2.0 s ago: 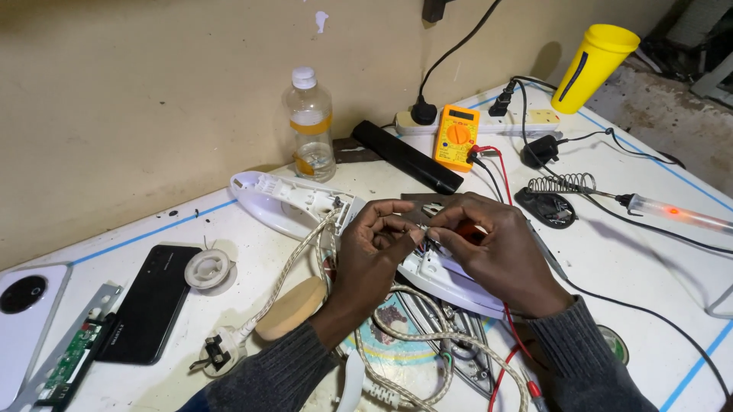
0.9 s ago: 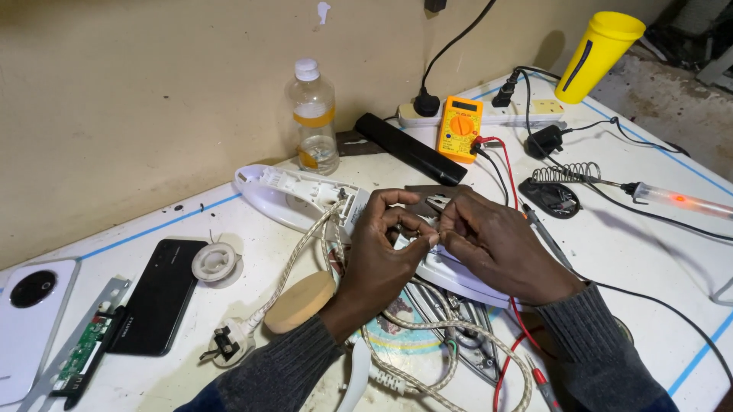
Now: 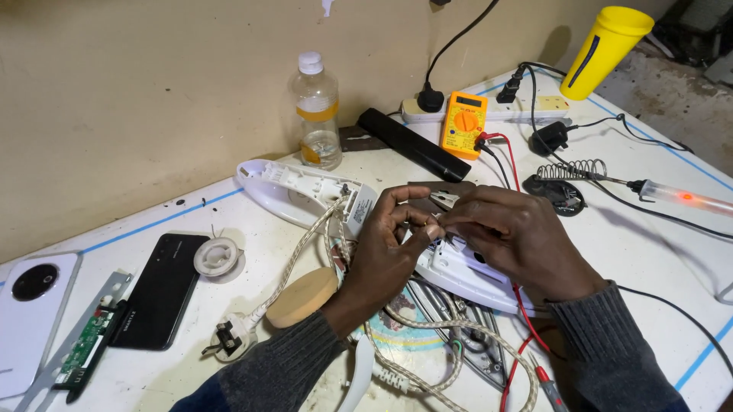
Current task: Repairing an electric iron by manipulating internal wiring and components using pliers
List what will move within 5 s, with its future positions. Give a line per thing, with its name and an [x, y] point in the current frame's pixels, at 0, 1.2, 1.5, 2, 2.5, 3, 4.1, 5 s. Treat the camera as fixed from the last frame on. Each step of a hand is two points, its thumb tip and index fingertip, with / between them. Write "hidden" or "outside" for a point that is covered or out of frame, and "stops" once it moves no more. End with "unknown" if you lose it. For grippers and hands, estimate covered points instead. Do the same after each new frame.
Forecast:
white iron base cover with wires: [460, 270] [464, 274] [462, 277] [458, 275] [463, 276] [463, 275] [449, 248] [447, 249]
braided power cord with plug: [441, 324] [441, 324] [441, 324] [441, 324] [441, 324] [441, 324] [441, 324] [424, 323]
left hand: [433, 230]/[429, 192] [442, 238]/[423, 193] [439, 237]/[421, 196] [436, 229]/[418, 193] [422, 220]/[417, 196] [419, 213]/[415, 194] [319, 89]/[298, 127] [374, 283]/[377, 278]
right hand: [450, 225]/[442, 224] [445, 222]/[448, 226] [441, 216]/[453, 233] [435, 225]/[439, 222] [429, 241]/[431, 236] [442, 251]/[447, 228] [435, 271]/[441, 220] [440, 282]/[438, 206]

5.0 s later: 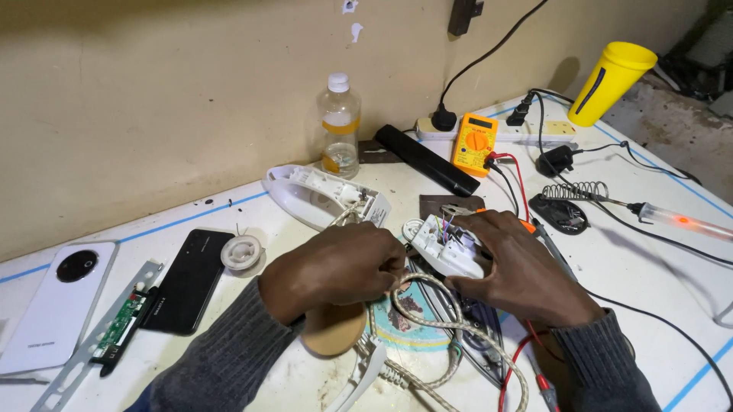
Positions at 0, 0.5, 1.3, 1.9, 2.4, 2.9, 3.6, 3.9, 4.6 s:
white iron base cover with wires: [458, 255] [486, 268] [490, 270] [503, 281] [497, 280] [497, 281] [477, 267] stops
red multimeter probe: [549, 396] [549, 396] [590, 238] [692, 271] [584, 258] [674, 220] [515, 179] hidden hidden
black multimeter probe: [550, 246] [550, 246] [550, 246] [550, 246] [550, 246] [649, 158] [403, 273] [410, 279] [420, 261]
left hand: [390, 282]/[392, 279] [386, 257]/[395, 239] [442, 252]/[453, 217] [465, 295]/[493, 283] [459, 297]/[487, 283] [472, 289]/[488, 275] [406, 231]/[422, 206] [427, 240]/[441, 227] [429, 228]/[436, 247]
right hand: [450, 287]/[450, 217] [587, 344]/[591, 362] [563, 237]/[560, 243] [651, 265]/[660, 283] [562, 269]/[587, 282] [657, 204]/[673, 181] [528, 168]/[480, 195] [454, 228]/[448, 233] [443, 237]/[438, 239]

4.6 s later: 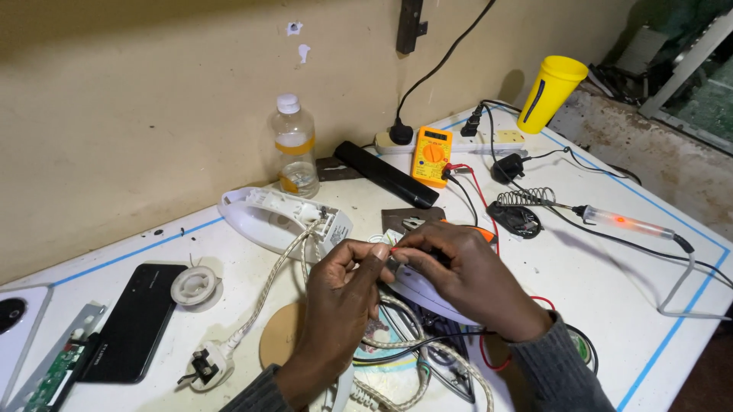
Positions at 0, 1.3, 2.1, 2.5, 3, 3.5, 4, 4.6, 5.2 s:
red multimeter probe: hidden [409, 243] [432, 213] [406, 237] [401, 237] [400, 239] [433, 242] [445, 240] [450, 247]
black multimeter probe: [376, 280] [366, 272] [363, 260] [366, 261] [362, 260] stops
left hand: [382, 247]/[391, 265] [370, 254]/[382, 252] [378, 254]/[382, 260] stops
right hand: [396, 255]/[393, 256] [397, 257]/[388, 243] [427, 210]/[413, 203] [403, 239]/[398, 232] [400, 240]/[398, 233] [397, 244]/[397, 240] [404, 247]/[414, 247] [412, 245]/[423, 248] [442, 279]/[444, 246]

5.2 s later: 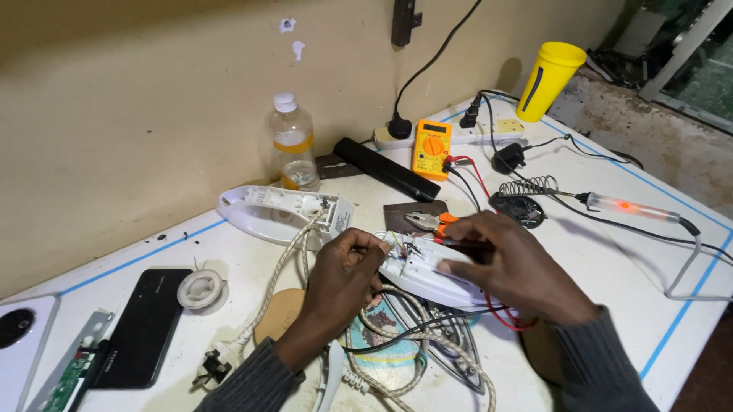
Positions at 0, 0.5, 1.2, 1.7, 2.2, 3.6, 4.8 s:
white iron base cover with wires: [438, 276] [432, 264] [436, 259] [427, 277] [431, 290] [432, 306] [428, 290]
red multimeter probe: [458, 241] [484, 262] [502, 269] [515, 275] stops
black multimeter probe: [366, 257] [361, 276] [354, 301] hidden hidden hidden hidden
braided power cord with plug: [407, 335] [407, 335] [362, 341] [382, 380] stops
left hand: [382, 245]/[384, 254] [374, 236]/[375, 235] [381, 325]/[371, 314] [386, 266]/[381, 240] [378, 263]/[384, 241] [379, 272]/[370, 254] [368, 271]/[363, 254]
right hand: [449, 273]/[450, 240] [475, 294]/[460, 252] [469, 287]/[471, 256] [467, 311]/[469, 260] [459, 336]/[486, 306] [507, 375]/[509, 344] [490, 346]/[495, 302]

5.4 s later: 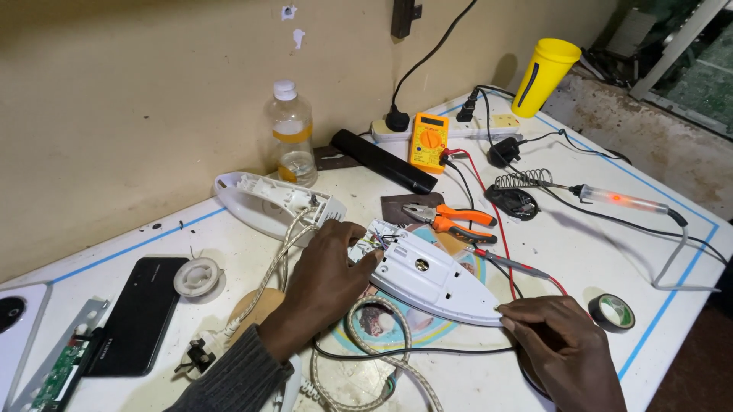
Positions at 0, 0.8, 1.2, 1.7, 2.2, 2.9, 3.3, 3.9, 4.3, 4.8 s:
left hand: [379, 252]/[363, 235] [410, 288]/[413, 277] [407, 294]/[403, 297] [407, 295]/[401, 300] [419, 314]/[415, 313] [426, 345]/[440, 324] [442, 381]/[460, 321] [410, 344]/[467, 304] [421, 337]/[463, 299] [414, 336]/[461, 304]
right hand: [507, 323]/[500, 312] [509, 316]/[503, 303] [559, 270]/[555, 265] [537, 217]/[529, 212] [529, 218]/[524, 217] [530, 225]/[533, 229] [446, 263]/[434, 257] [484, 272]/[474, 266] [514, 302]/[505, 304] [512, 305]/[503, 306]

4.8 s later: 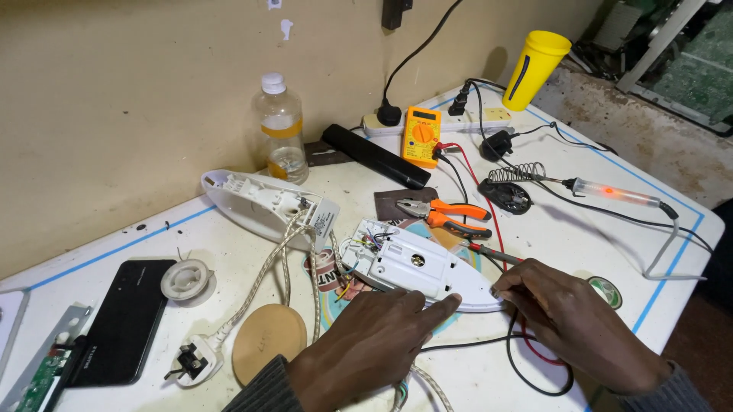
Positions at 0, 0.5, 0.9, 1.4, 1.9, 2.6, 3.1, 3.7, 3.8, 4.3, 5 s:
black multimeter probe: hidden hidden hidden hidden hidden hidden [395, 322] [372, 333] stops
left hand: [410, 332]/[457, 298] [417, 331]/[456, 297] [413, 332]/[457, 297] [410, 334]/[456, 297] [412, 331]/[457, 297] [422, 332]/[455, 295] [399, 262]/[389, 269] [371, 246]/[351, 219] [376, 240]/[355, 224] [386, 263]/[369, 251] [370, 257]/[369, 253]
right hand: [507, 297]/[498, 299] [509, 296]/[502, 301] [508, 294]/[504, 299] [505, 297]/[500, 298] [505, 295]/[497, 298] [512, 291]/[491, 286] [501, 293]/[495, 292] [509, 296]/[488, 290] [505, 294]/[489, 284] [502, 262]/[478, 245] [437, 283]/[444, 231]

